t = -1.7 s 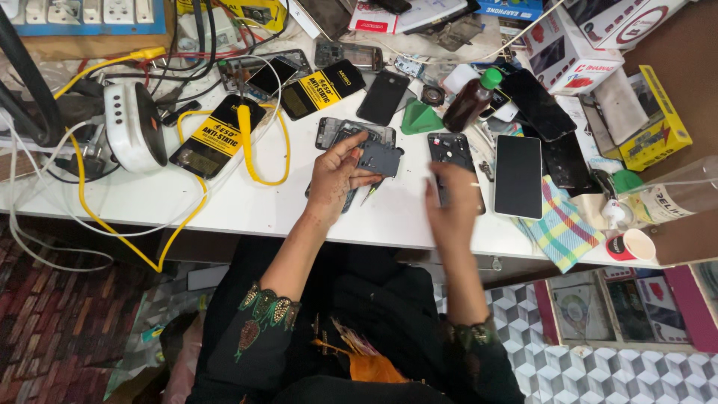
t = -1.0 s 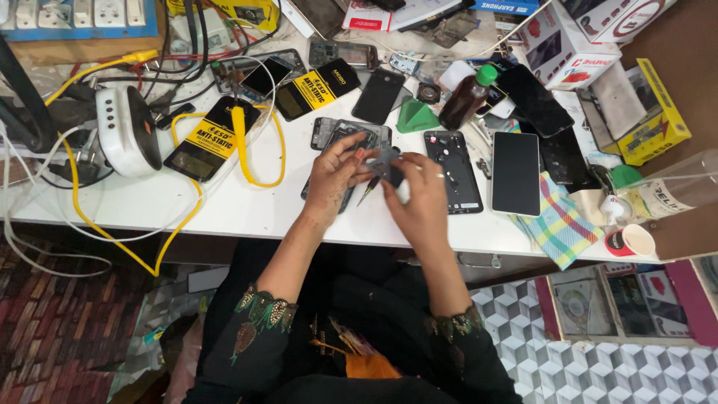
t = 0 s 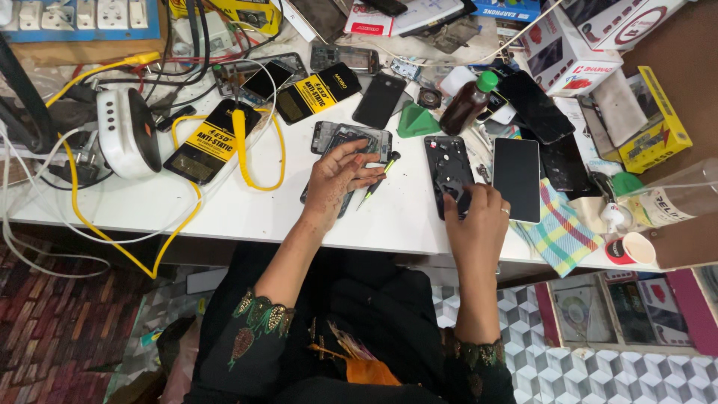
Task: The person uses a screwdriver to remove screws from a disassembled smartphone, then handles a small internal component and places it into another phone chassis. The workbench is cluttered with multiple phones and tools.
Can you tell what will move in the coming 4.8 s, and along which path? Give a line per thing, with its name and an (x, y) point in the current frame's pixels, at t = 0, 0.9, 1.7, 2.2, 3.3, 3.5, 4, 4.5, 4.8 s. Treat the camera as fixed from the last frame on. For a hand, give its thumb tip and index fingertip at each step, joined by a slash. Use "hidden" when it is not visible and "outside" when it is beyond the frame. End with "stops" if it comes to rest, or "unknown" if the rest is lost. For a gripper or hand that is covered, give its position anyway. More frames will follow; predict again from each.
black phone back housing: (450, 176) (447, 179) (375, 178) (368, 189) stops
small dark phone cover plate: (459, 200) (457, 199) (400, 193) (391, 197) hidden hidden hidden hidden hidden
left hand: (362, 157)/(367, 144) (356, 155)/(366, 143) (370, 209)/(387, 190) (379, 224)/(386, 174) (379, 223)/(391, 195) stops
right hand: (446, 199)/(468, 189) (439, 209)/(475, 184) (392, 220)/(410, 168) (397, 229)/(398, 173) (355, 176)/(350, 168) (358, 177)/(351, 171) (355, 169)/(352, 159) stops

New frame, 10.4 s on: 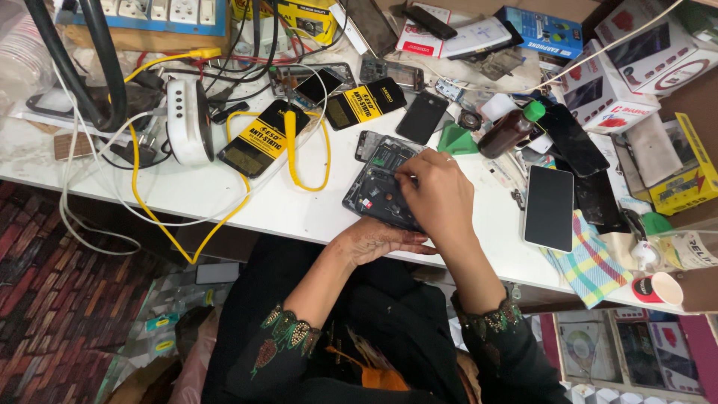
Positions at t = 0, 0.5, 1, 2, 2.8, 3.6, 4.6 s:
black phone back housing: (405, 202) (405, 202) (405, 202) (405, 202) (405, 202) (419, 204) (428, 213)
small dark phone cover plate: hidden hidden hidden hidden (432, 212) (441, 212) (451, 220)
left hand: (417, 236)/(428, 219) (416, 236)/(429, 222) (414, 236)/(426, 222) (413, 239)/(425, 222) (416, 235)/(429, 193) (412, 223)/(424, 207) (408, 177)/(412, 176)
right hand: (402, 178)/(402, 174) (401, 178)/(401, 172) (400, 178)/(399, 170) (398, 180)/(398, 169) (437, 215)/(450, 174) (443, 238)/(467, 186) (453, 249)/(483, 190)

